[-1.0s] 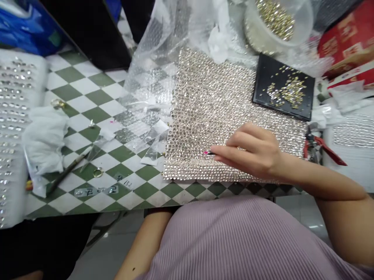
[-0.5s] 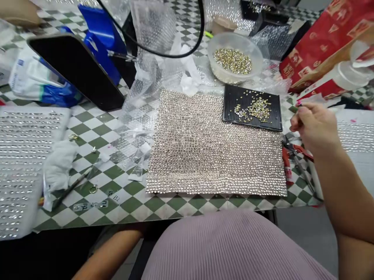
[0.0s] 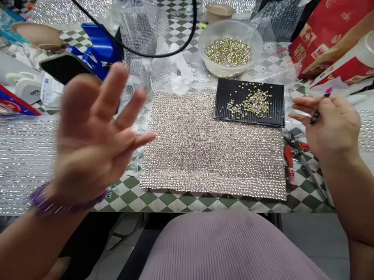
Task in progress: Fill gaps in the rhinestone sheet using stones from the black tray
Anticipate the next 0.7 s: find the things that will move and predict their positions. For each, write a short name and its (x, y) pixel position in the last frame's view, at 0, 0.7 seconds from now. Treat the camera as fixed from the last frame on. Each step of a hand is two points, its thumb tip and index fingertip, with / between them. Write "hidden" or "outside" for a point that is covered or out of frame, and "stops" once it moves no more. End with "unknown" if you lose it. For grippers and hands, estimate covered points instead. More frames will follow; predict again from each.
pink-tipped rhinestone picker pen: (320, 107) (217, 72)
left hand: (131, 142)/(78, 77) (143, 45)/(157, 31)
right hand: (312, 100)/(308, 103) (210, 81)/(210, 80)

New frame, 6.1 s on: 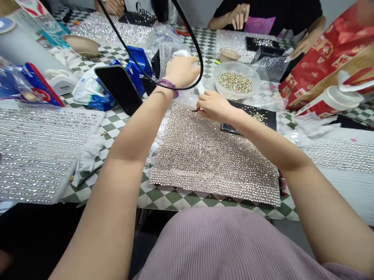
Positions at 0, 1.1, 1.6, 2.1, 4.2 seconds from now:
black grooved rhinestone tray: (250, 118) (251, 123) (251, 121) (251, 121) (214, 93)
pink-tipped rhinestone picker pen: (199, 110) (283, 137) hidden hidden hidden
right hand: (200, 111)/(200, 110) (280, 131)/(278, 129) (274, 131)/(274, 131) (275, 128)/(279, 130) (283, 57)/(275, 58)

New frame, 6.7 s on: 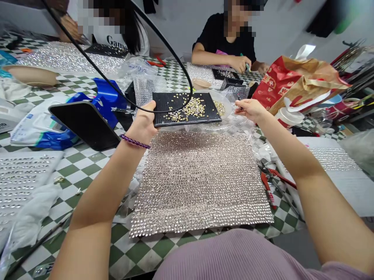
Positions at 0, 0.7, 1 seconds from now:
pink-tipped rhinestone picker pen: (240, 107) (243, 113) (245, 115)

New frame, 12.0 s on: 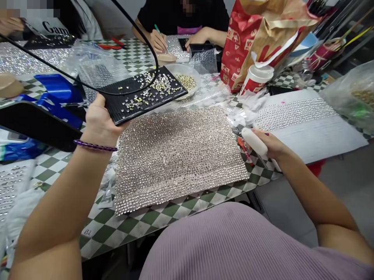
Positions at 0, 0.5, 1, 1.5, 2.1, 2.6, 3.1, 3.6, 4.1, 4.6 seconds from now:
black grooved rhinestone tray: (142, 94) (137, 104) (142, 109) (145, 127) (138, 127) (132, 134) (135, 143) (153, 155) (156, 163) (153, 163)
pink-tipped rhinestone picker pen: (264, 134) (265, 94) (259, 127) (262, 99) (258, 146) (253, 139) (235, 119) (182, 138) (172, 120) (169, 123)
white putty-like lump: (254, 142) (247, 102) (257, 142) (254, 114) (252, 158) (246, 141) (231, 148) stops
left hand: (107, 88)/(122, 82) (99, 101)/(115, 94) (107, 105)/(123, 99) (102, 122)/(123, 120) (86, 124)/(109, 120) (82, 135)/(103, 129) (84, 148)/(107, 141) (104, 154)/(126, 148) (104, 158)/(127, 151) (103, 158)/(125, 151)
right hand: (250, 131)/(246, 137) (255, 87)/(251, 93) (244, 130)/(246, 133) (249, 102)/(249, 106) (249, 144)/(251, 143) (241, 155)/(247, 137) (247, 104)/(219, 116) (157, 127)/(188, 135) (149, 113)/(177, 115) (151, 120)/(172, 121)

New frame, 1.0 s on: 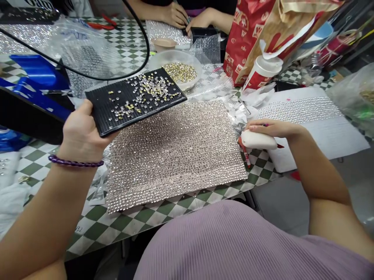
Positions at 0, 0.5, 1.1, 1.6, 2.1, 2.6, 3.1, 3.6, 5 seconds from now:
black grooved rhinestone tray: (135, 100) (139, 121) (130, 121) (124, 129) (127, 138) (148, 151) (150, 160) (147, 161) hidden
pink-tipped rhinestone picker pen: (262, 125) (268, 95) (259, 146) (254, 138) (239, 118) (178, 138) (167, 115) (165, 118) (181, 171)
white putty-like lump: (258, 141) (258, 111) (252, 158) (246, 140) (231, 148) stops
left hand: (94, 94)/(112, 87) (88, 114)/(113, 112) (68, 115)/(96, 112) (65, 127)/(90, 121) (70, 142)/(96, 135) (93, 150)/(117, 143) (92, 154)/(118, 147) (91, 154)/(116, 146) unknown
right hand: (246, 128)/(247, 131) (253, 97)/(253, 102) (250, 144)/(252, 142) (240, 154)/(248, 136) (257, 101)/(221, 113) (148, 124)/(185, 133) (141, 106)/(174, 110) (144, 114)/(168, 116) (172, 168)/(182, 174)

